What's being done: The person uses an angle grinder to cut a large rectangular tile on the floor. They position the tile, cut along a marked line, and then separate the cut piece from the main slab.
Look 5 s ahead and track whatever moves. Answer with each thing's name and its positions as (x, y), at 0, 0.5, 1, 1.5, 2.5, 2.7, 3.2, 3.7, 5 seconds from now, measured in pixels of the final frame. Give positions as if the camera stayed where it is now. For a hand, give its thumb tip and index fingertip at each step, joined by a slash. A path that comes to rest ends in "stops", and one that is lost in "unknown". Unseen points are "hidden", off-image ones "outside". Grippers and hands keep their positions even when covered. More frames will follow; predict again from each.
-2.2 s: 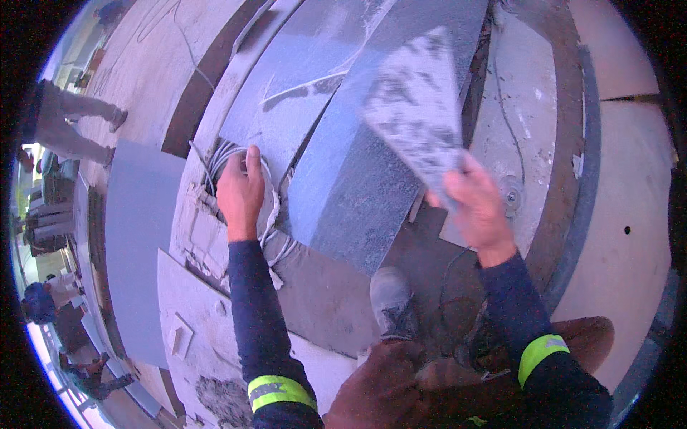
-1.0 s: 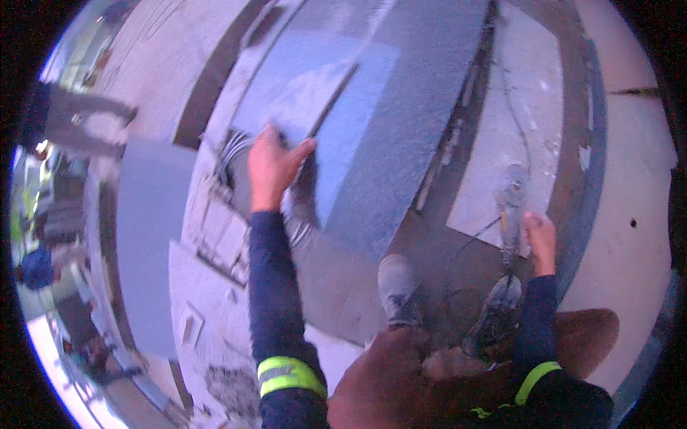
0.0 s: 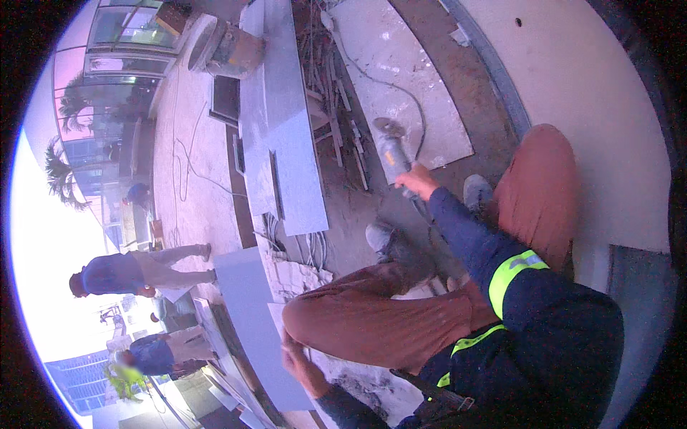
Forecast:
corded angle grinder: (397, 159) (283, 196) (289, 234) (296, 230) (308, 205) (292, 184) (289, 170) stops
left hand: (283, 344)/(287, 327) (283, 206)/(298, 198) (291, 229)/(297, 231) (297, 222)/(306, 219) (299, 196)/(317, 201) (303, 181)/(308, 188) (295, 161)/(303, 171) (295, 159)/(304, 168) (297, 159)/(306, 166)
right hand: (397, 183)/(406, 171) (310, 254)/(301, 229) (308, 280)/(310, 263) (323, 276)/(314, 247) (316, 248)/(319, 226) (300, 224)/(318, 206) (298, 179)/(310, 178) (297, 176)/(312, 173) (303, 177)/(308, 177)

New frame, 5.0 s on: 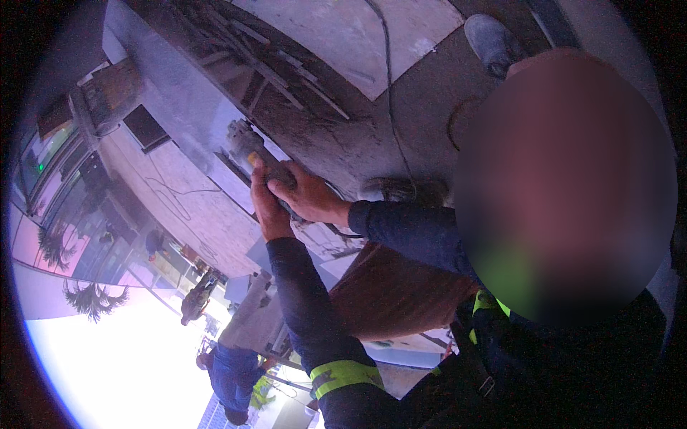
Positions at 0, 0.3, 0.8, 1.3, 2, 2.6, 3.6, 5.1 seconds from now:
corded angle grinder: (260, 159) (260, 158) (253, 149) (266, 163) (273, 169) (278, 171) (280, 174) (286, 178)
left hand: (255, 165)/(270, 159) (257, 163)/(272, 159) (249, 154)/(265, 149) (262, 168)/(278, 163) (268, 173)/(283, 167) (272, 176)/(285, 167) (274, 178)/(286, 169) (279, 182)/(293, 173)
right hand: (275, 183)/(280, 172) (274, 185)/(280, 172) (264, 170)/(277, 166) (279, 186)/(293, 182) (288, 199)/(297, 186) (293, 203)/(305, 191) (298, 199)/(310, 194) (302, 204)/(315, 197)

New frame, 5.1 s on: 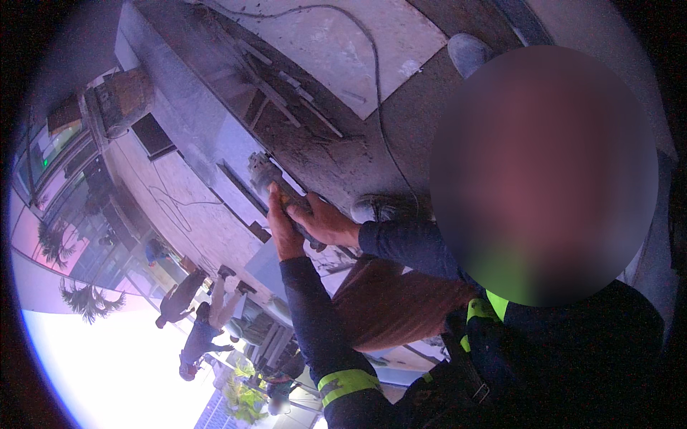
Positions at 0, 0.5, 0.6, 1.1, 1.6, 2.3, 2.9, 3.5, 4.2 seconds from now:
left hand: (270, 188)/(285, 182) (265, 181)/(279, 176) (264, 180)/(279, 174) (274, 212)/(279, 213) (289, 221)/(294, 221) stops
right hand: (291, 210)/(305, 205) (284, 201)/(295, 201) (283, 200)/(293, 204) (276, 202)/(291, 197) (281, 207)/(297, 200) (287, 212)/(303, 210) (278, 203)/(294, 201) (280, 206)/(293, 211) (278, 202)/(292, 209)

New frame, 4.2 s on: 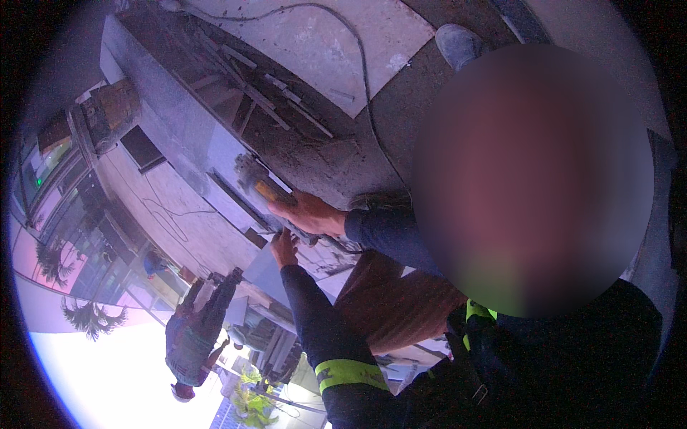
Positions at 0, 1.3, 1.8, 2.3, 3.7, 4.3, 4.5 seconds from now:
corded angle grinder: (266, 188) (268, 192) (271, 193) (269, 191) (269, 191) (274, 196) (277, 200)
right hand: (271, 208)/(286, 214) (274, 212)/(285, 216) (279, 215)/(292, 218) (274, 210)/(288, 216) (274, 214)/(291, 214) (282, 220)/(294, 224) (285, 225)/(297, 231)

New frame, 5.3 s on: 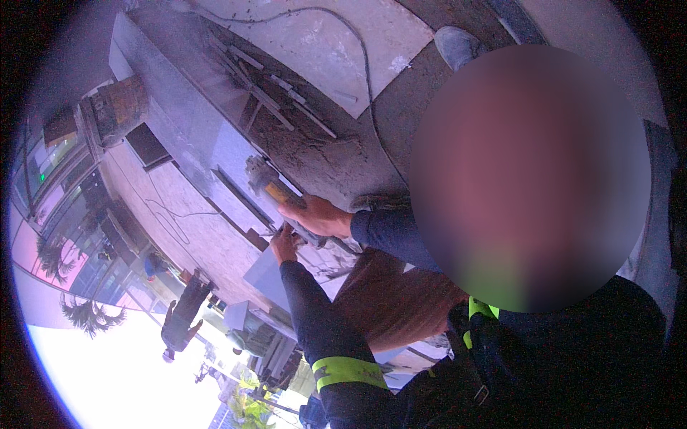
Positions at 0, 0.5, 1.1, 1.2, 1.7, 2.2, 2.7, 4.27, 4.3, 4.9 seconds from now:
corded angle grinder: (275, 189) (282, 196) (276, 191) (275, 191) (278, 192) (279, 195) (281, 196) (269, 209) (269, 207) (271, 190)
left hand: (288, 224)/(291, 224) (285, 222)/(291, 225) (287, 221)/(292, 224) (287, 221)/(291, 222) (267, 208)/(274, 208) (271, 196)/(283, 186) (272, 198)/(285, 189) (235, 211)/(263, 195) (240, 210)/(268, 195) (260, 197)/(275, 186)
right hand: (281, 209)/(298, 215) (289, 218)/(300, 221) (281, 211)/(302, 210) (282, 212)/(303, 210) (283, 214)/(297, 214) (286, 214)/(295, 209) (289, 215)/(296, 210) (290, 244)/(304, 223) (289, 241)/(303, 220) (280, 217)/(297, 206)

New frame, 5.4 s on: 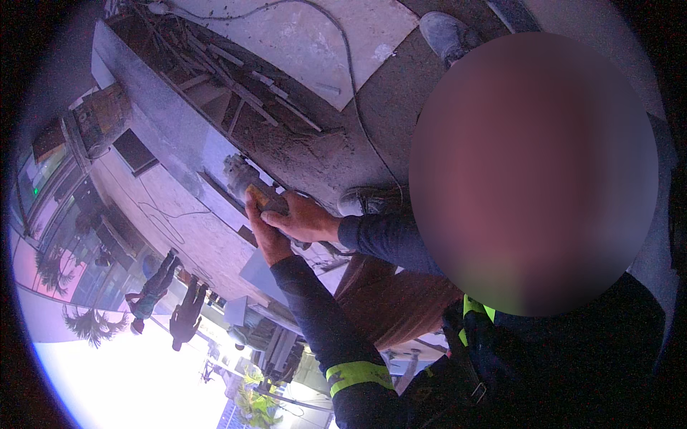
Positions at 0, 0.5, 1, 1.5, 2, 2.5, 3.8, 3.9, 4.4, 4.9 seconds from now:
right hand: (267, 218)/(283, 205) (264, 212)/(282, 205) (265, 216)/(281, 216) (267, 213)/(281, 221) (267, 215)/(277, 218) (268, 213)/(280, 216) (270, 215)/(281, 218) stops

